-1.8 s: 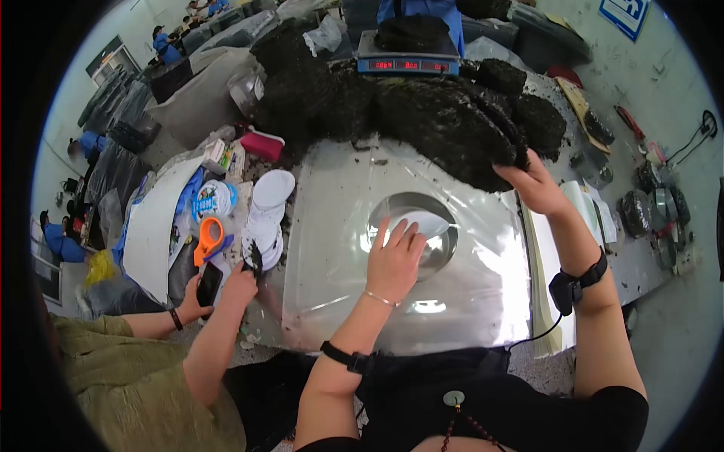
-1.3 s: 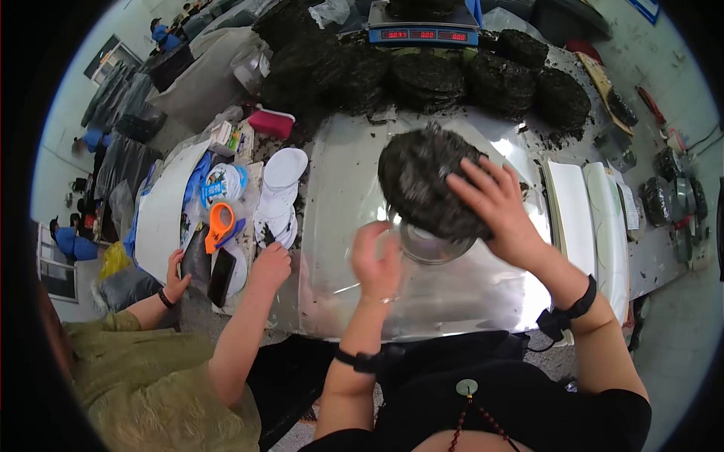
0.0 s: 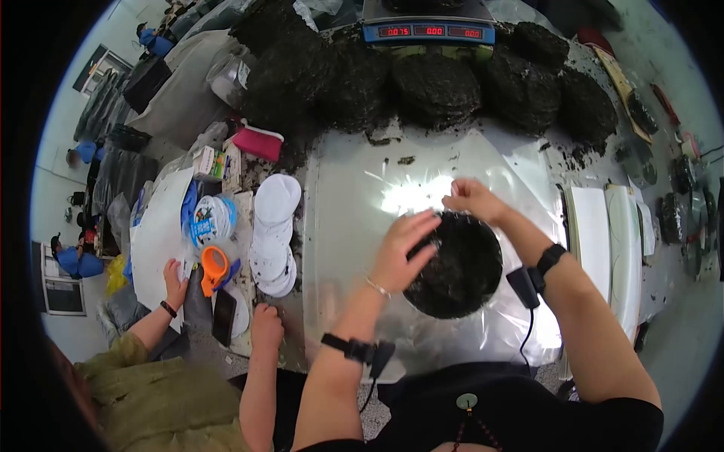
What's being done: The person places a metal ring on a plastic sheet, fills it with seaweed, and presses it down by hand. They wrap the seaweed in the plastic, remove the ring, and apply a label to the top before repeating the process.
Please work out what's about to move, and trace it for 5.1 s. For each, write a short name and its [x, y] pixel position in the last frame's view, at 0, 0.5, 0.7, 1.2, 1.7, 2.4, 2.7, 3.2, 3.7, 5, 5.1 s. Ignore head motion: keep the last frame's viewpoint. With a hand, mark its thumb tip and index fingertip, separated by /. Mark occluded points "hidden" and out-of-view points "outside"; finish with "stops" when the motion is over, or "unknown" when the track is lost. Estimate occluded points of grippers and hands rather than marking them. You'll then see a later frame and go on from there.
round dried seaweed portion: [436, 86] [423, 83] [429, 85] [446, 274] [451, 266] [450, 269] [450, 269] hidden hidden hidden hidden
round dried seaweed portion: hidden hidden hidden [433, 93] [433, 93] [433, 93] [436, 90] [464, 285] [469, 284] [461, 292] [470, 294]
left hand: [434, 250]/[437, 223] [427, 250]/[423, 215] [426, 249]/[422, 214] [374, 264]/[353, 222] [438, 299]/[436, 228] [440, 234]/[434, 207] [439, 223]/[431, 194] [435, 325]/[426, 310] [418, 338]/[410, 320] [436, 300]/[423, 274] [445, 291]/[437, 262]
right hand: [441, 204]/[449, 202] [430, 114]/[422, 76] [438, 111]/[424, 82] [478, 311]/[447, 300] [461, 302]/[449, 237] [432, 121]/[419, 78] [437, 116]/[421, 88] [504, 301]/[468, 289] [500, 305]/[467, 290] [479, 312]/[447, 294] [486, 310]/[452, 295]

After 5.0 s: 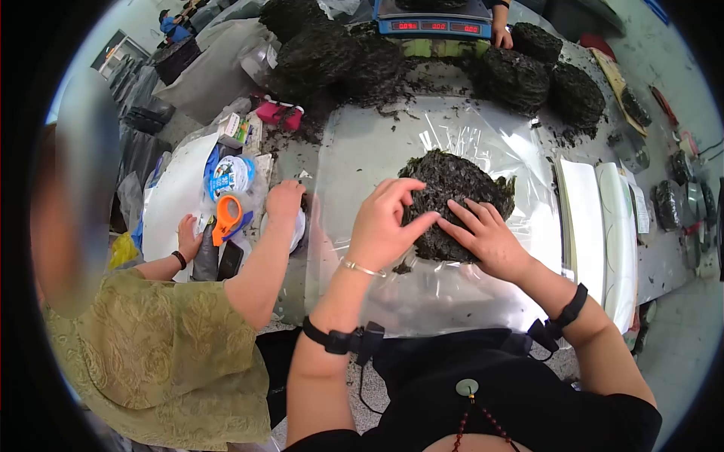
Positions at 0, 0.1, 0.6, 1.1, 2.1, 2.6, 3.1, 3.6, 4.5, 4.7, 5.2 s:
clear plastic sheet: [443, 226] [443, 226] [443, 226] [443, 226] [443, 226] [448, 218] [448, 196] [458, 207] stops
white sticker backing sheets: [617, 232] [617, 232] [617, 232] [617, 232] [617, 232] [617, 232] [617, 232] [617, 232] [617, 232] [617, 232] [623, 248]
left hand: [430, 210]/[419, 186] [438, 205]/[430, 177] [444, 241]/[432, 168] [444, 237]/[438, 183] [484, 217]/[471, 174] [479, 214]/[467, 172] [460, 230]/[429, 189] [429, 205]/[395, 173] [455, 214]/[463, 175] [465, 220]/[476, 184] [468, 234]/[477, 196]
right hand: [473, 246]/[442, 219] [478, 240]/[446, 217] [478, 236]/[469, 174] [468, 234]/[454, 186] [481, 262]/[476, 241] [534, 335]/[510, 323] [464, 221]/[473, 180] [463, 205]/[453, 182] [471, 215]/[468, 190] [477, 229]/[480, 199] [633, 300]/[644, 299]

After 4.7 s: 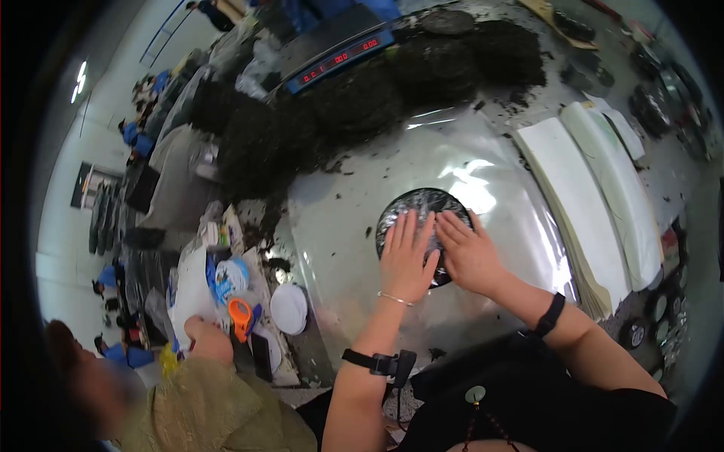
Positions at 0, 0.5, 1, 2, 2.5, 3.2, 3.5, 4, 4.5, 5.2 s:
round green and white sticker: hidden hidden [613, 138] [598, 133] [597, 133] [598, 137] [595, 134] [593, 122] [414, 240] [419, 238]
white sticker backing sheets: [617, 186] [621, 188] [591, 191] stops
left hand: [431, 252]/[427, 214] [443, 262]/[435, 223] [446, 263]/[436, 222] [446, 261]/[415, 214] [450, 261]/[413, 218] [448, 259]/[413, 217] [450, 262]/[417, 216] [447, 255]/[415, 217] [432, 266]/[421, 237] [380, 226]/[384, 216]
right hand: [448, 254]/[440, 224] [651, 244]/[664, 235] [634, 185]/[637, 173] [587, 151]/[589, 138] [586, 147]/[586, 136] [583, 146]/[584, 141] [582, 141]/[588, 147] [591, 174]/[586, 159] [411, 239]/[394, 206] [407, 293]/[384, 272]

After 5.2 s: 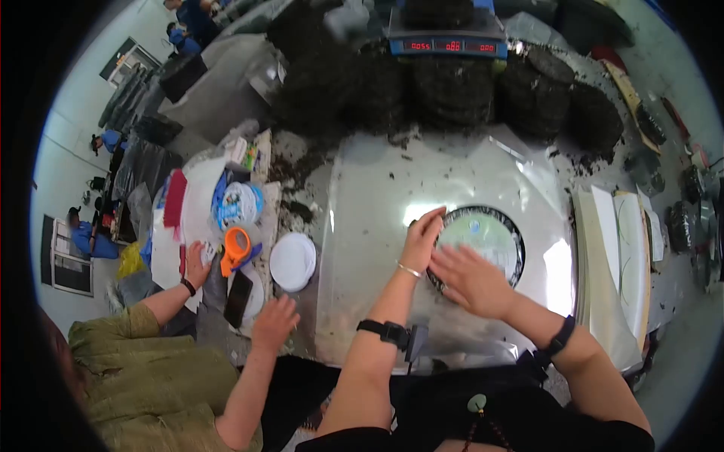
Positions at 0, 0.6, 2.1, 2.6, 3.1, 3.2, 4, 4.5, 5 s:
metal ring mold: [475, 252] [475, 252] [511, 277] [558, 392] [577, 423] [573, 426] [614, 390] [645, 367] [657, 333]
clear plastic sheet: [475, 252] [475, 252] [475, 252] [495, 270] hidden hidden hidden hidden hidden
round dried seaweed portion: [475, 252] [475, 252] [475, 252] [495, 270] hidden hidden hidden hidden hidden
round green and white sticker: [476, 247] [517, 277] [517, 277] [493, 267] hidden hidden hidden hidden hidden
clear plastic sheet: hidden hidden hidden [443, 251] [443, 251] [443, 251] [454, 259] [452, 262] [454, 266]
left hand: [440, 219]/[444, 211] [536, 263]/[530, 242] [485, 280]/[472, 280] [466, 269]/[440, 254] [542, 307]/[538, 266] [498, 307]/[498, 265] [560, 348]/[546, 345] [540, 335]/[536, 338] [512, 294]/[513, 300]
right hand: [445, 295]/[431, 266] [471, 291]/[465, 263] [476, 304]/[476, 266] [507, 411]/[509, 416] [565, 432]/[538, 437] [566, 411]/[535, 422] [646, 395]/[634, 366] [659, 378]/[666, 355] [629, 354]/[635, 340]

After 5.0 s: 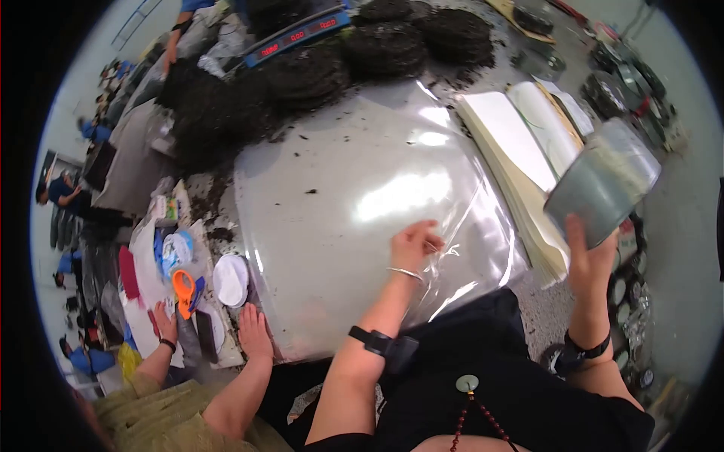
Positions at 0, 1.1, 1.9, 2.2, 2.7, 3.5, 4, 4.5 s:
metal ring mold: [602, 183] [363, 202] stops
clear plastic sheet: [379, 226] [368, 212] stops
round purple printed paper label: hidden [224, 278] [232, 282] [201, 276] [246, 268] [259, 237] [340, 198] hidden
round dried seaweed portion: [384, 49] [384, 49] [385, 50] [384, 50] [383, 47] [389, 2] [364, 133] [360, 204]
left hand: [423, 221]/[430, 227] [343, 324]/[311, 311] [229, 285]/[228, 289] [210, 279]/[204, 294] [221, 282]/[223, 274] [261, 247]/[251, 227] [368, 220]/[360, 202] [363, 244]/[335, 178]
right hand: [571, 217]/[573, 200] [447, 227]/[439, 192] [385, 69]/[367, 39] [388, 62]/[369, 42] [391, 55]/[369, 38] [434, 14]/outside [426, 164]/[372, 143] [384, 227]/[349, 180]

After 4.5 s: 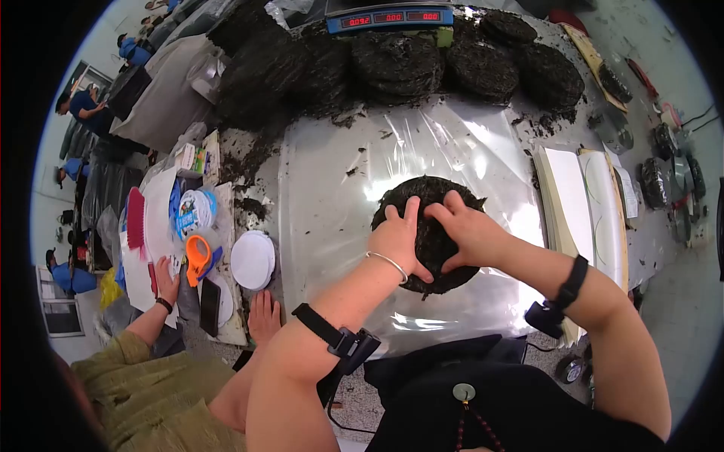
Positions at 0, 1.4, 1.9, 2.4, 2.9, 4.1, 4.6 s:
round dried seaweed portion: [483, 70] [483, 70] [488, 34] [432, 226] [434, 220] [437, 209] hidden
round dried seaweed portion: hidden hidden [477, 71] [477, 71] [477, 71] [492, 50] [436, 236]
left hand: [424, 279]/[412, 200] [372, 195]/[370, 216] [351, 195]/[354, 201] [431, 272]/[416, 191] [430, 213]/[424, 176] [409, 199]/[401, 172] [401, 258]/[383, 230]
right hand: [450, 269]/[429, 210] [468, 97]/[479, 61] [504, 56]/[498, 28] [459, 279]/[431, 236] [436, 225]/[422, 186] [499, 77]/[481, 50] [499, 263]/[535, 190]

